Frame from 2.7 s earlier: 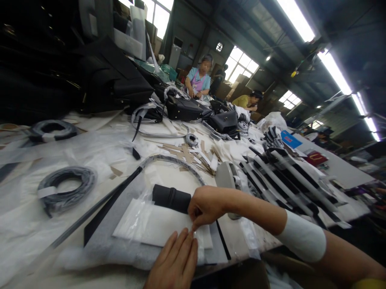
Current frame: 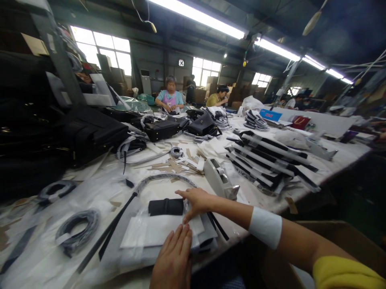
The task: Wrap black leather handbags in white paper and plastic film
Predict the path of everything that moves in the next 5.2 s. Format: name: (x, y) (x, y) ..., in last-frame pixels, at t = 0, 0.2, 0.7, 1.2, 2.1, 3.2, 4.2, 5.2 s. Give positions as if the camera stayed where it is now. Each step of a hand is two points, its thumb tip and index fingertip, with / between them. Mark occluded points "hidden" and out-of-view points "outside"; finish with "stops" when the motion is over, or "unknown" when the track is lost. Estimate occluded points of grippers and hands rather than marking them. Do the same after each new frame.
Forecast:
black leather handbag in white wrapping: (160, 225) (162, 224) (166, 228) (163, 216) (176, 217) (191, 231) (195, 221) (195, 214)
left hand: (182, 255)/(192, 232) (182, 256)/(193, 231) (151, 240)/(152, 219) (114, 223)/(103, 211) (138, 278)/(138, 246) (190, 283)/(189, 277) (191, 273)/(187, 264) (187, 253)/(187, 248)
right hand: (187, 224)/(176, 192) (185, 214)/(176, 192) (213, 203)/(212, 198) (204, 208)/(204, 185) (203, 200)/(204, 184) (208, 240)/(200, 226) (200, 276)/(195, 267) (193, 260)/(192, 264)

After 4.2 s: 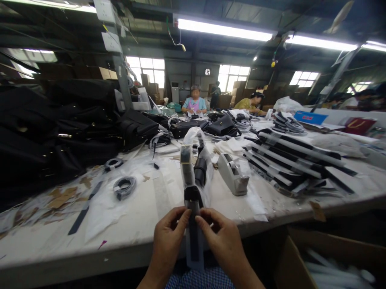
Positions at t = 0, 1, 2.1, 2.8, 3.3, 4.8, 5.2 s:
left hand: (191, 212)/(190, 212) (190, 200)/(192, 202) (195, 216)/(200, 211) (193, 221)/(201, 214) (190, 212)/(193, 212) (192, 212)/(198, 207) (190, 220)/(195, 205)
right hand: (197, 216)/(195, 214) (194, 205)/(194, 212) (198, 201)/(196, 216) (193, 202)/(191, 216) (193, 205)/(189, 214) stops

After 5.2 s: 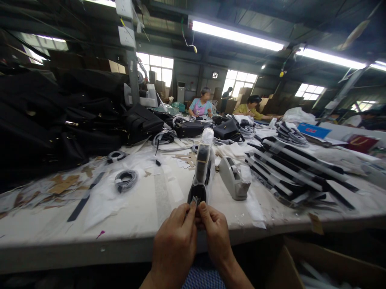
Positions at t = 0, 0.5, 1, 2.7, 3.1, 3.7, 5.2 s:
piece of clear tape: hidden hidden hidden hidden (247, 186) (200, 210) (199, 210)
left hand: (192, 218)/(198, 204) (186, 208)/(186, 205) (199, 213)/(196, 211) unknown
right hand: (199, 204)/(190, 214) (200, 201)/(197, 221) (200, 202)/(198, 221) (252, 174)/(250, 178) (246, 186)/(248, 192) (200, 209)/(200, 218) (200, 215)/(197, 214)

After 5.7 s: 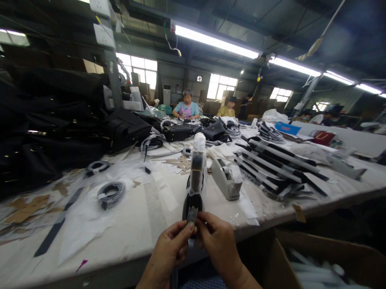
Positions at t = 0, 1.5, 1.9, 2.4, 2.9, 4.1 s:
black leather handbag in white wrapping: (195, 186) (195, 186) (195, 188) (196, 189) (195, 188) (204, 185)
left hand: (196, 224)/(197, 230) (198, 226)/(196, 231) (198, 226)/(189, 234) (198, 230)/(197, 226) (196, 229)/(197, 226) (199, 219)/(198, 202)
right hand: (196, 218)/(192, 222) (196, 225)/(198, 214) (200, 229)/(201, 211) (207, 215)/(205, 207) (194, 183)/(190, 174) (217, 125)/(202, 140)

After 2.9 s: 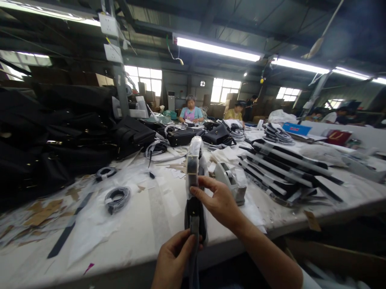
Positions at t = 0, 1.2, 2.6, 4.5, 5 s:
black leather handbag in white wrapping: (195, 193) (204, 191) (180, 186) hidden hidden
left hand: (196, 235)/(199, 232) (200, 225)/(200, 208) (178, 224)/(177, 220) (137, 155)/(136, 156) (129, 168)/(128, 169)
right hand: (193, 188)/(189, 180) (214, 131)/(201, 146) (200, 189)/(201, 202) unknown

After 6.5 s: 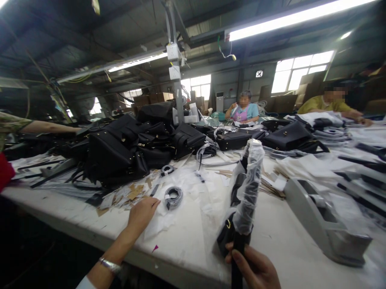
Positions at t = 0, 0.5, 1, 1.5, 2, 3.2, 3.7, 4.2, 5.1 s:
translucent plastic strap sleeve: (154, 205) (150, 206) (144, 196) (177, 240) (201, 251) outside outside outside (233, 271)
left hand: (158, 201)/(159, 205) (159, 206)/(156, 203) (149, 192)/(151, 191) (163, 227)/(159, 218) (187, 255)/(202, 250) outside outside outside (233, 248)/(231, 239)
right hand: (232, 253)/(227, 256) (232, 253)/(227, 258) (233, 252)/(227, 261) (232, 252)/(225, 258) (232, 251)/(225, 258) (219, 269)/(214, 269) (217, 268)/(212, 265) (217, 268)/(211, 265) (245, 261)/(236, 250)

